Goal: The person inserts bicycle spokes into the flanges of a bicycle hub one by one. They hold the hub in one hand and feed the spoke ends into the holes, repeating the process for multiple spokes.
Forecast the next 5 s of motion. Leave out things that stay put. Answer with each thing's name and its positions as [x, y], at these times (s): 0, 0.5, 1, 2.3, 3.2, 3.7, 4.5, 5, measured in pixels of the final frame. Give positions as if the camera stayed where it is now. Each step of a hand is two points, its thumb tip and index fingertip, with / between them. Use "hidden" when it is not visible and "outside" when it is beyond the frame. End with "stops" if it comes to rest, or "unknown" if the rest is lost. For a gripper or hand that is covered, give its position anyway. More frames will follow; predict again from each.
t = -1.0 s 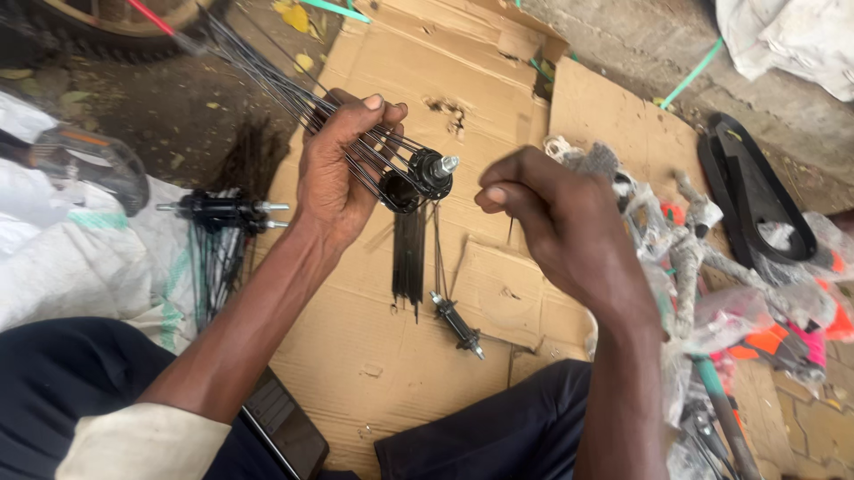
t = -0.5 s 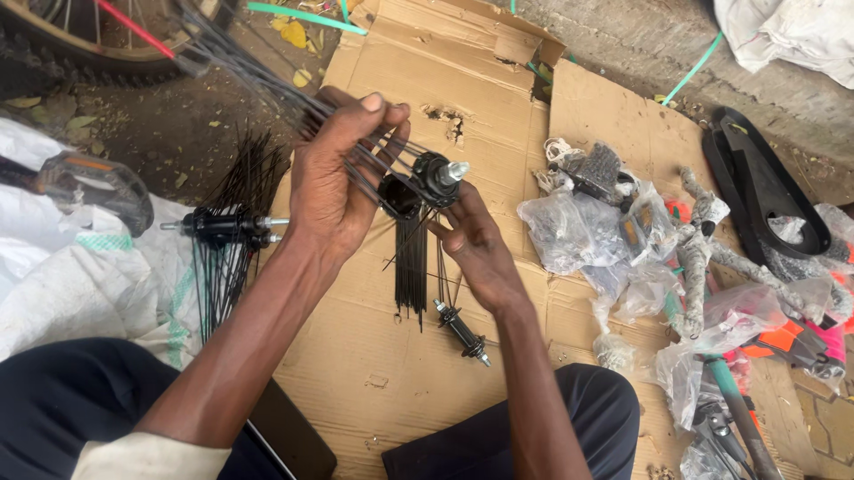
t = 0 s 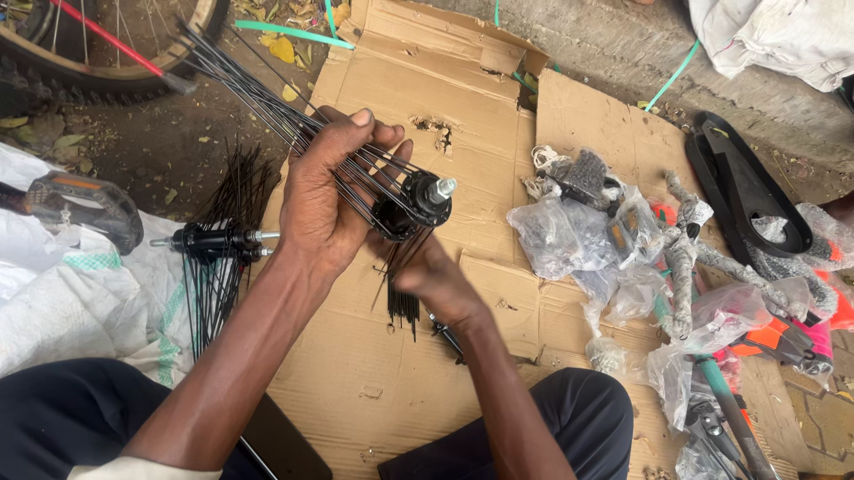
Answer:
black bicycle hub with threaded spokes: [410, 207] [383, 203] [350, 198] [358, 158] [388, 181] [391, 185] [400, 181] [400, 197]
small bunch of black spokes: hidden hidden hidden [462, 258] [543, 181] [510, 183] [513, 199] [579, 170]
left hand: [361, 120]/[360, 128] [275, 76]/[281, 94] [302, 91]/[310, 109] [257, 82]/[281, 97] [292, 95]/[313, 120] [297, 92]/[318, 118] [317, 102]/[332, 122] [321, 100]/[338, 119]
right hand: [387, 274]/[383, 224] [457, 277]/[468, 252] [407, 316]/[436, 259] [446, 262]/[447, 248] [509, 186]/[528, 159] [484, 196]/[497, 173] [492, 186]/[505, 169] [548, 160]/[564, 143]

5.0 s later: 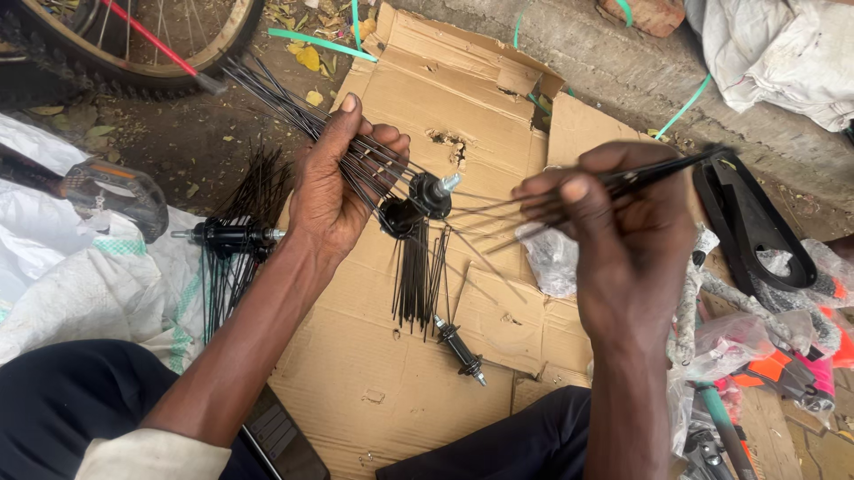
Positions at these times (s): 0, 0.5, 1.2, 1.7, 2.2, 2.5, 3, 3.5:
black bicycle hub with threaded spokes: [415, 205] [411, 217] [396, 236] [398, 235] [401, 236] [399, 224] [398, 217] [397, 217]
small bunch of black spokes: [594, 189] [571, 193] [604, 170] [570, 178] [501, 206] [559, 179] [520, 204] [515, 214]
left hand: [347, 107]/[361, 126] [354, 104]/[370, 129] [356, 100]/[380, 132] [360, 103]/[383, 136] [364, 109]/[383, 138] [349, 102]/[365, 128] stops
right hand: [565, 178]/[580, 162] [560, 176]/[581, 164] [585, 167]/[594, 136] [546, 174]/[559, 149] [481, 222]/[485, 199] [517, 193]/[526, 172] [498, 205]/[505, 193] [485, 207]/[490, 197]

